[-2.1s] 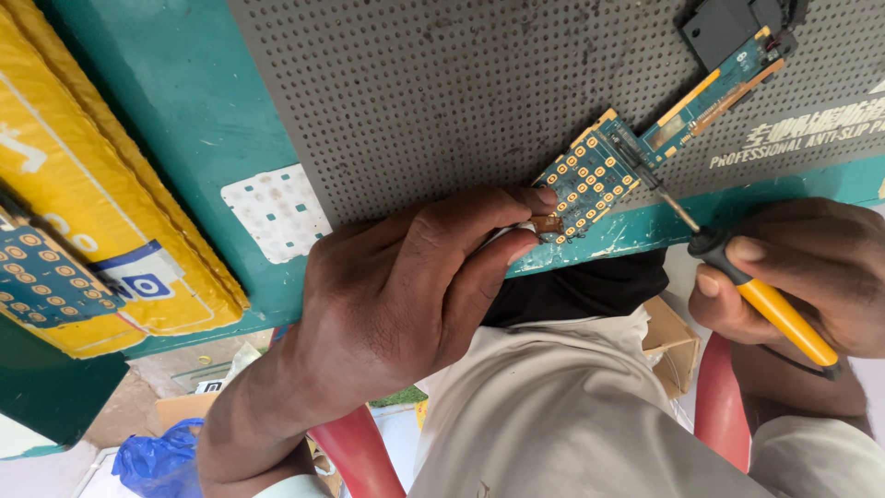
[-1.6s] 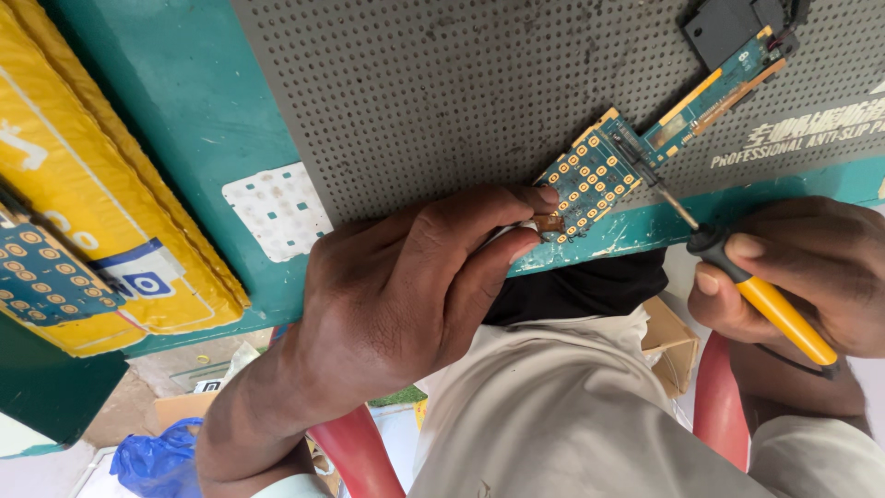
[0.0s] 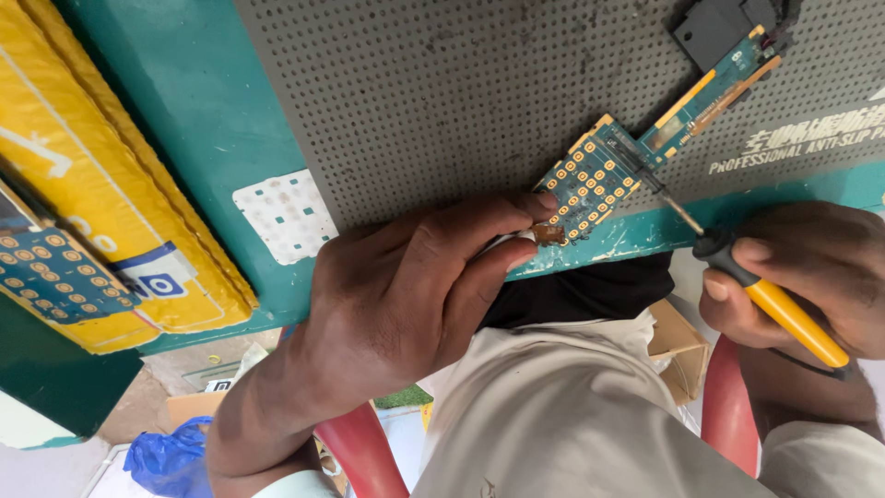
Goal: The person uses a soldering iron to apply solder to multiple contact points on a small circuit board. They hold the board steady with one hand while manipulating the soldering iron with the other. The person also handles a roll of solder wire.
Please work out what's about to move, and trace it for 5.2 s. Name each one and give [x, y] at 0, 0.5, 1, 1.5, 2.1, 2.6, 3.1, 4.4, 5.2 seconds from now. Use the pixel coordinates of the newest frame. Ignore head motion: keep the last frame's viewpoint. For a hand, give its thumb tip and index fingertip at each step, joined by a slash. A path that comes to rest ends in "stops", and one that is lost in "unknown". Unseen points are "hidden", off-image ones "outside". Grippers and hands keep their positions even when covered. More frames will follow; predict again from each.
yellow-handled soldering iron: [754, 285] [757, 275] [751, 283] [750, 282] [743, 281] [750, 283] [741, 280] stops
right hand: [721, 268]/[757, 238] [720, 262]/[763, 235] [717, 268]/[751, 233] [713, 266]/[754, 239] [711, 267]/[748, 230] [714, 268]/[751, 231] [709, 265]/[743, 236] [711, 267]/[739, 234] [707, 259]/[746, 237]

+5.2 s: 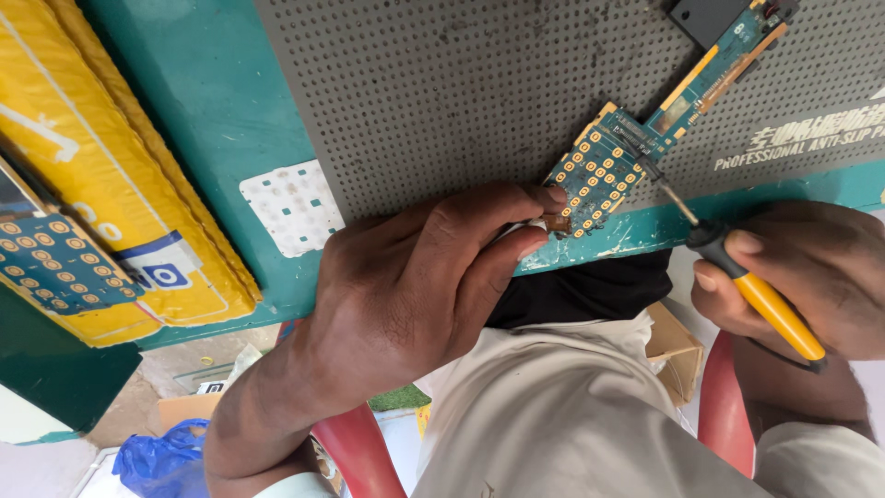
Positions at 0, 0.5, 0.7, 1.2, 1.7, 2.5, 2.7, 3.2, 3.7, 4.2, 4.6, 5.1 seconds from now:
yellow-handled soldering iron: [741, 278] [741, 273] [741, 272] [737, 273] [743, 273] [749, 265] [750, 265] [750, 257] [745, 239] [770, 222] [759, 221] [770, 233]
blue keypad circuit board with narrow neck: [640, 138] [640, 135] [638, 134] [642, 138] [643, 135] [644, 133] [643, 134] [658, 148] [698, 204] [714, 298] [708, 323] [708, 323]
white-backed LCD panel with ribbon cable: [526, 225] [528, 223] [527, 222] [527, 224] [525, 223] [523, 220] [523, 219] [520, 218] [527, 227] [506, 244] [431, 242] [363, 181]
left hand: [537, 241]/[520, 205] [536, 237]/[521, 203] [537, 238]/[517, 203] [537, 238]/[522, 204] [533, 239]/[518, 204] [531, 235]/[516, 201] [530, 233]/[512, 203] [532, 230]/[515, 199] [541, 232]/[513, 211] [515, 232]/[497, 208] [397, 219]/[397, 199] [585, 233]/[500, 166]
right hand: [709, 257]/[749, 234] [715, 262]/[748, 228] [711, 261]/[745, 228] [713, 258]/[752, 235] [713, 260]/[747, 228] [708, 256]/[747, 222] [709, 253]/[750, 220] [707, 246]/[752, 221] [700, 222]/[742, 195] [722, 222]/[759, 190] [716, 210]/[765, 191] [727, 242]/[792, 205]

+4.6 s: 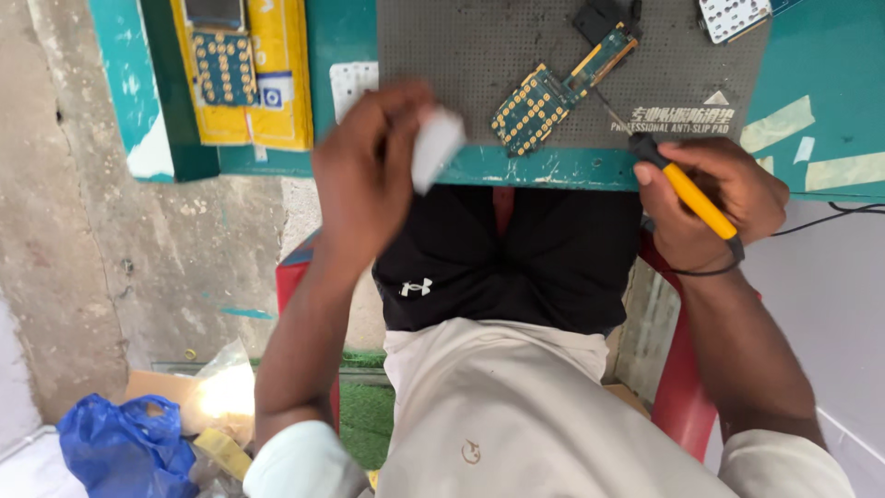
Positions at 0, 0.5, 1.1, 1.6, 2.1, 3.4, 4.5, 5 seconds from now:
yellow-handled soldering iron: [669, 169] [661, 152] [660, 227] [655, 237] [654, 243] [662, 242] [655, 232] [651, 230]
blue keypad circuit board with narrow neck: [564, 87] [564, 87] [561, 78] [539, 43] [538, 48] stops
white-backed LCD panel with ribbon cable: [434, 147] [397, 70] stops
left hand: [414, 113]/[417, 93] [539, 146]/[483, 78] [523, 174]/[495, 115] [525, 156]/[496, 106] [523, 160]/[500, 108] [528, 156]/[498, 104] [523, 155]/[499, 101] [529, 155]/[494, 98]
right hand: [640, 160]/[671, 146] [635, 160]/[672, 130] [641, 219]/[671, 208] [637, 233]/[659, 217] [637, 238]/[658, 220] [654, 240]/[668, 216] [639, 225]/[663, 209] [634, 226]/[658, 210]

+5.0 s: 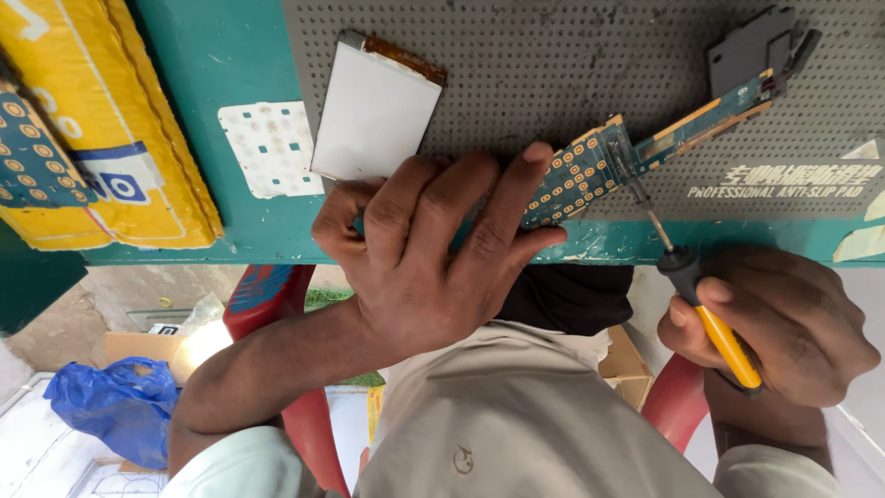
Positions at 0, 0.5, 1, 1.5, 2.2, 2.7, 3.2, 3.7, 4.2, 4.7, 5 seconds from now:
yellow-handled soldering iron: [700, 306] [709, 307] [705, 306] [708, 309] [712, 309] [713, 311] [710, 310] [709, 311] [707, 309] [727, 323] outside
blue keypad circuit board with narrow neck: [629, 149] [635, 155] [635, 153] [638, 153] [638, 155] [637, 155] [636, 154] [635, 154] [634, 154] [645, 160] [641, 145]
right hand: [679, 293]/[715, 283] [693, 297]/[724, 275] [684, 292]/[717, 280] [694, 297]/[725, 276] [698, 294]/[728, 280] [697, 296]/[731, 281] [696, 298]/[728, 283] [695, 304]/[725, 281] [694, 296]/[726, 281] [719, 304]/[754, 302] outside

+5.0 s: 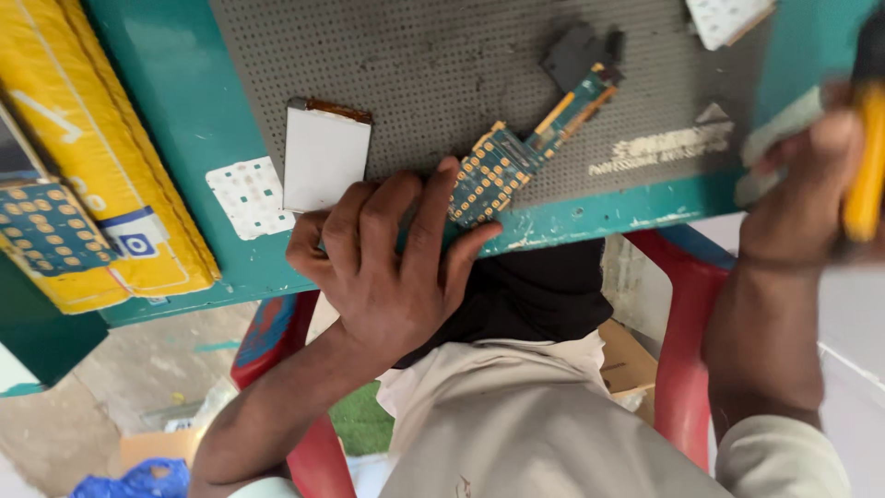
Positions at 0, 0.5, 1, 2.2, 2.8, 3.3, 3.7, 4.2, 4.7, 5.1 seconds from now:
yellow-handled soldering iron: [870, 111] [869, 56] [853, 42] outside outside outside outside outside stops
right hand: [832, 144]/[803, 133] [833, 39]/[830, 13] [807, 31]/[821, 16] outside outside outside outside outside stops

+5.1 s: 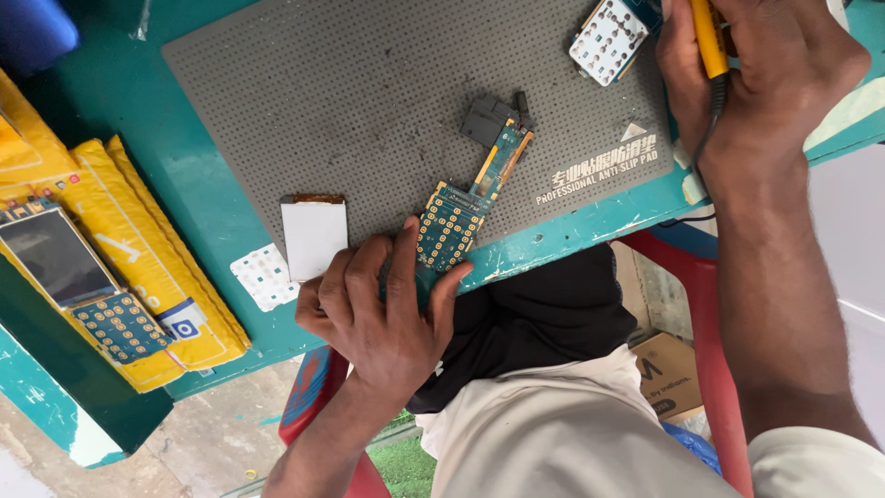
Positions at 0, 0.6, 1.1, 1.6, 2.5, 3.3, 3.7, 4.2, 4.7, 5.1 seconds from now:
yellow-handled soldering iron: [704, 21] [734, 30] [632, 273] [617, 278] stops
right hand: [692, 24]/outside [722, 34]/[728, 3] [620, 269]/[644, 256] [608, 277]/[628, 256] [605, 269]/[622, 254] stops

